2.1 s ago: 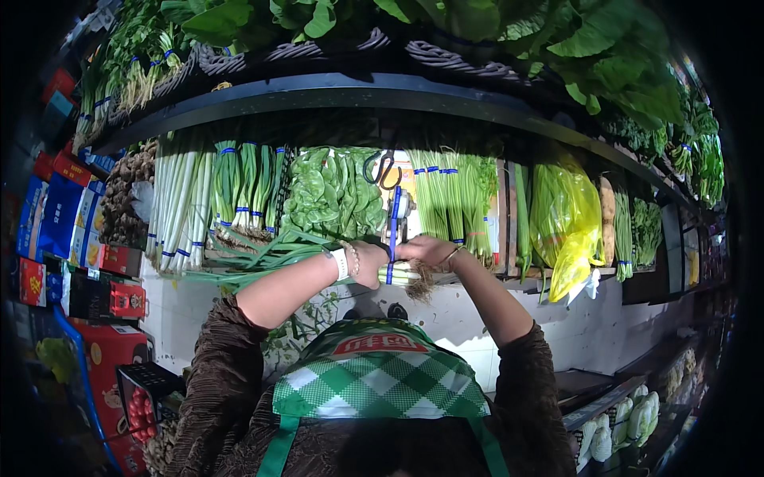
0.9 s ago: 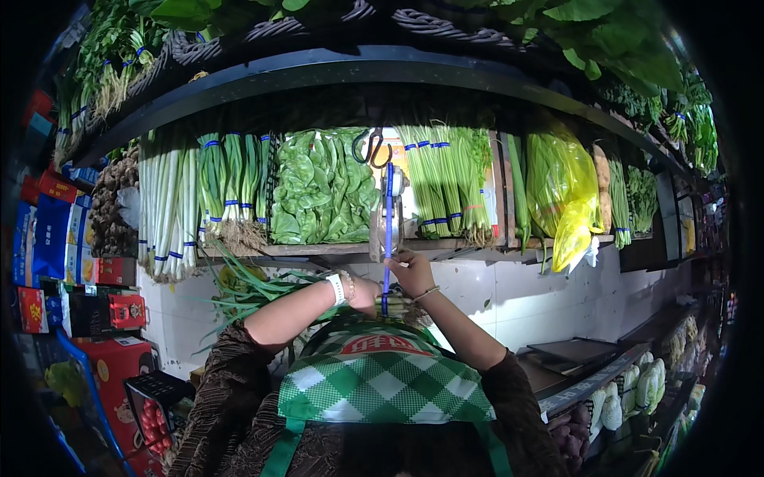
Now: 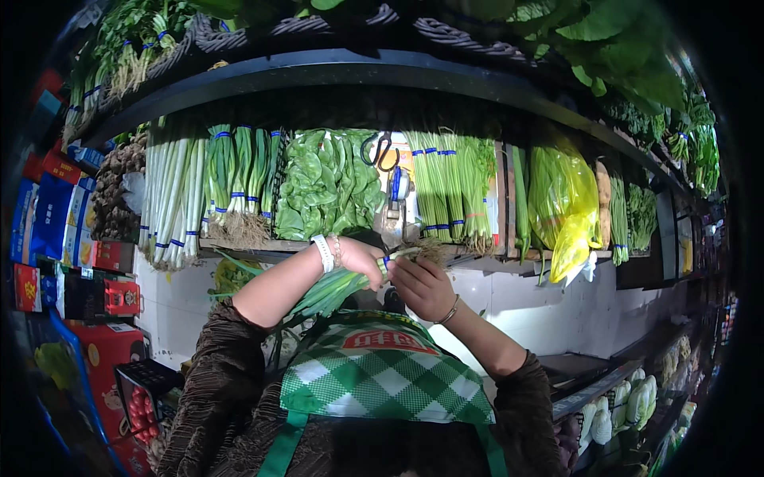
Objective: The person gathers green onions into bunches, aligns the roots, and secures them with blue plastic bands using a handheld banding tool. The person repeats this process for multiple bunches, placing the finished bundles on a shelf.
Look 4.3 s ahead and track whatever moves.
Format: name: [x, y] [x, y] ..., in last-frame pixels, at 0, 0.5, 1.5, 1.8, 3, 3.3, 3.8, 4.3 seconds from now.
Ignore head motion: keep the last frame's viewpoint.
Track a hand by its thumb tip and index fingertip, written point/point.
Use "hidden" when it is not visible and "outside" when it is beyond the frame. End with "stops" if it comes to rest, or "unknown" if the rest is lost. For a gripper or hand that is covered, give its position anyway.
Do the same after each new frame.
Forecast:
bunch of green onions: [340, 283] [314, 237] [335, 194] [295, 191] [148, 303] [204, 259] [265, 213] [281, 208]
left hand: [375, 292]/[379, 287] [353, 206]/[352, 187] [361, 252]/[351, 215] [326, 230]/[321, 212] [187, 317]/[178, 314] [242, 301]/[231, 281] [309, 278]/[296, 248] [307, 263]/[297, 244]
right hand: [404, 290]/[395, 277] [327, 266]/[333, 197] [311, 208]/[314, 180] [326, 232]/[335, 211] [237, 305]/[232, 297] [208, 298]/[184, 264] [252, 239]/[250, 223] [406, 185]/[410, 182]

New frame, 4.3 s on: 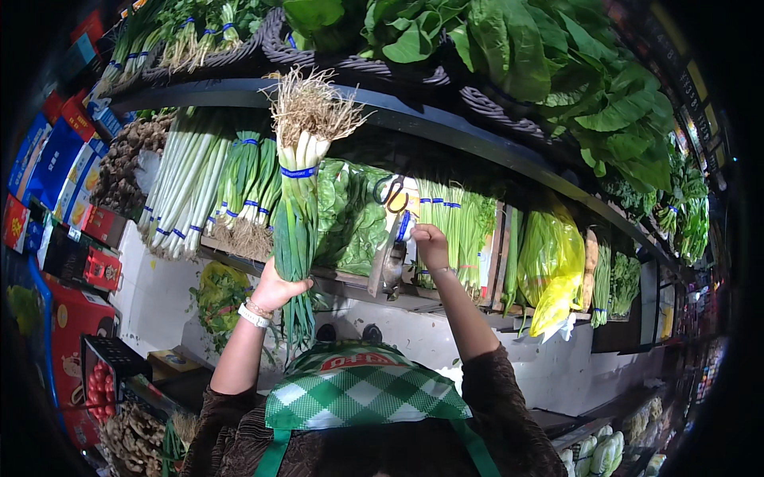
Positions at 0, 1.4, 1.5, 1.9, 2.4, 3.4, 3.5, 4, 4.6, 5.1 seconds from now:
bunch of green onions: [296, 227] [393, 290] [389, 294] [384, 311] [386, 305] [371, 328] stops
blue binding tape: [405, 227] [402, 253] [401, 255] [394, 268] stops
left hand: [310, 283]/[303, 264] [392, 291]/[394, 288] [385, 295]/[386, 293] [372, 313]/[386, 302] [376, 314]/[386, 290] [386, 301]/[371, 301] [385, 299]/[371, 299] [383, 302]/[374, 307] [386, 299]/[370, 302] [388, 304]/[382, 309]
right hand: [411, 228]/[415, 226] [415, 286]/[416, 281] [404, 284]/[407, 282] [390, 299]/[389, 297] [398, 321]/[402, 288] [390, 350]/[378, 324] [388, 348]/[379, 324] [385, 347]/[375, 320] [389, 348]/[383, 320] [388, 350]/[385, 328]

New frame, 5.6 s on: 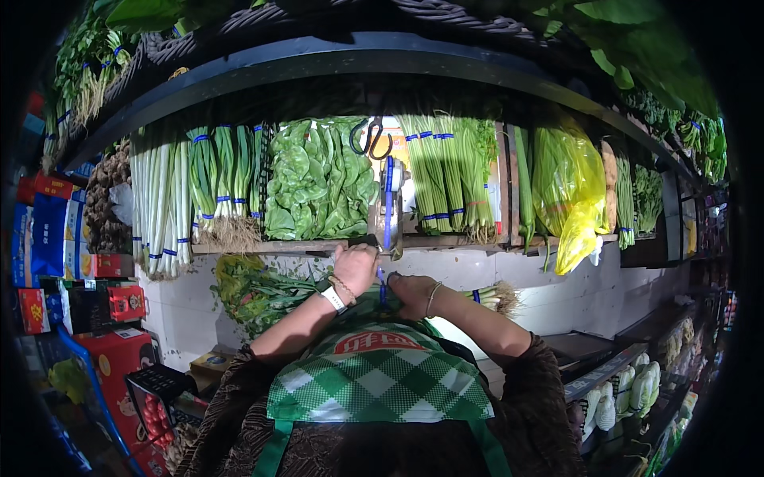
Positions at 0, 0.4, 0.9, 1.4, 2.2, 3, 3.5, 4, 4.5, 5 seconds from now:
bunch of green onions: [380, 298] [380, 297] [374, 292] [315, 277] [243, 189] [258, 173] [235, 189] stops
left hand: [381, 261]/[371, 260] [384, 277]/[379, 276] [366, 295]/[367, 292] [347, 325]/[341, 317] [249, 113]/[218, 110] [288, 258]/[281, 251] [294, 364]/[287, 365] [305, 451]/[297, 461] [293, 438]/[290, 439] [270, 452]/[264, 440]
right hand: [400, 315]/[394, 288] [395, 314]/[397, 292] [388, 309]/[385, 286] [348, 295]/[335, 275] [246, 178]/[251, 167] [258, 154]/[283, 114] [249, 373]/[232, 368] [290, 433]/[266, 442] [268, 437]/[262, 434] [262, 448]/[263, 436]

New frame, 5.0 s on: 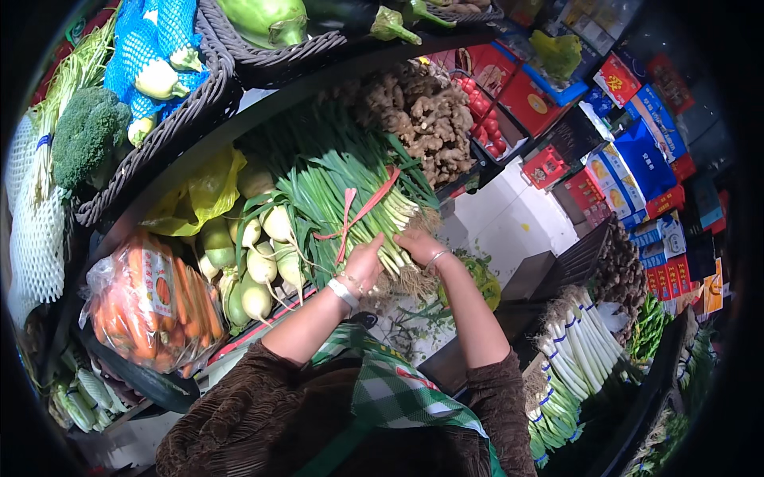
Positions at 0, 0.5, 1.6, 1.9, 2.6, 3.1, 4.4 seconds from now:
bunch of green onions: [368, 215] [369, 227] [373, 218] [375, 215] [393, 230] [394, 240] [479, 270]
left hand: [379, 232]/[391, 238] [382, 236]/[390, 239] [379, 230]/[401, 239] [369, 228]/[376, 236] [394, 287]/[402, 282] [389, 279]/[387, 270] [359, 259]/[350, 222]
right hand: [391, 236]/[393, 240] [404, 257]/[403, 262] [382, 273]/[391, 243] [406, 264]/[405, 260] [420, 279]/[425, 282] [423, 294]/[421, 289] [529, 330]/[529, 317]

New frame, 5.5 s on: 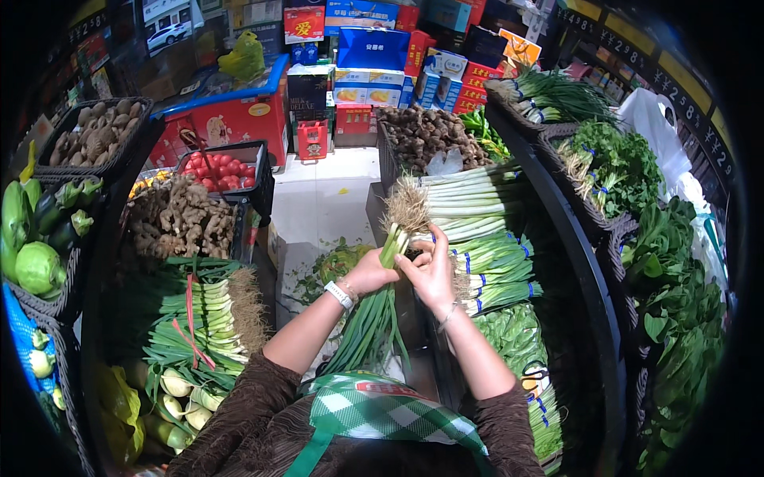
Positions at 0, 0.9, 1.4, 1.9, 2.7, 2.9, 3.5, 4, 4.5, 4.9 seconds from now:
bunch of green onions: [377, 292] [368, 297] [373, 300] [381, 302] [393, 305] [393, 306] [394, 310] stops
left hand: [399, 275]/[400, 265] [373, 281]/[394, 277] [377, 275]/[398, 272] [399, 279]/[409, 278] [404, 280]/[418, 295] [402, 280]/[417, 297] [404, 278]/[412, 275] [404, 278]/[410, 282] [399, 272]/[406, 270] [409, 287]/[414, 280]
right hand: [400, 260]/[430, 227] [381, 259]/[387, 245] [401, 253]/[412, 245] [411, 247]/[406, 260] [427, 249]/[419, 249] [420, 254]/[414, 251] [420, 266]/[416, 257] [415, 269]/[405, 270] [404, 269]/[396, 269] [421, 254]/[413, 253]

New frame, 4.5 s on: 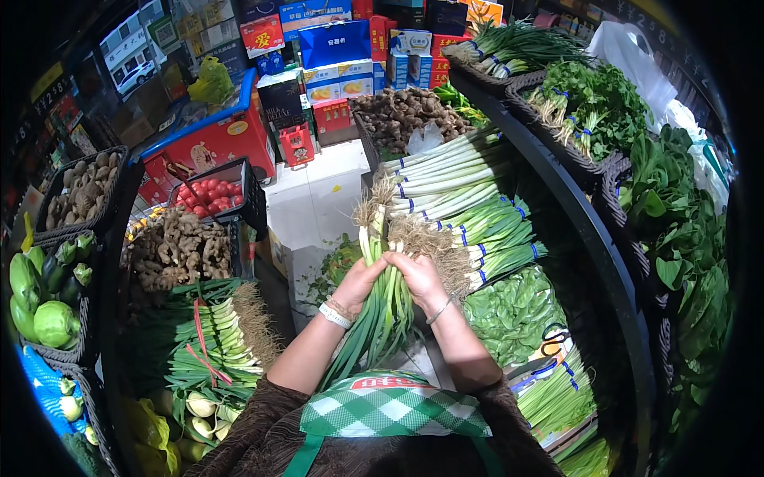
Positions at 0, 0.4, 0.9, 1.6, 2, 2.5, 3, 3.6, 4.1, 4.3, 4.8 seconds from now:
bunch of green onions: [384, 298] [385, 301] [384, 306] [386, 303] [385, 303] [385, 306] [383, 316] [374, 309] [388, 323] [384, 316] [371, 296]
left hand: [386, 258]/[395, 255] [400, 272]/[405, 263] [393, 267]/[401, 270] [386, 264]/[392, 267] [394, 263]/[384, 259] [402, 279]/[395, 264] [407, 296]/[394, 268] [396, 299]/[400, 289] [408, 317]/[418, 304] [410, 299]/[408, 293] [409, 290]/[409, 278]
right hand: [391, 255]/[384, 255] [405, 236]/[398, 237] [405, 243]/[401, 241] [404, 250]/[398, 250] [404, 254]/[397, 252] [407, 256]/[399, 256] [389, 267]/[385, 260] [396, 259]/[442, 229] [388, 271]/[403, 235] [406, 259]/[438, 220] [438, 278]/[450, 242]

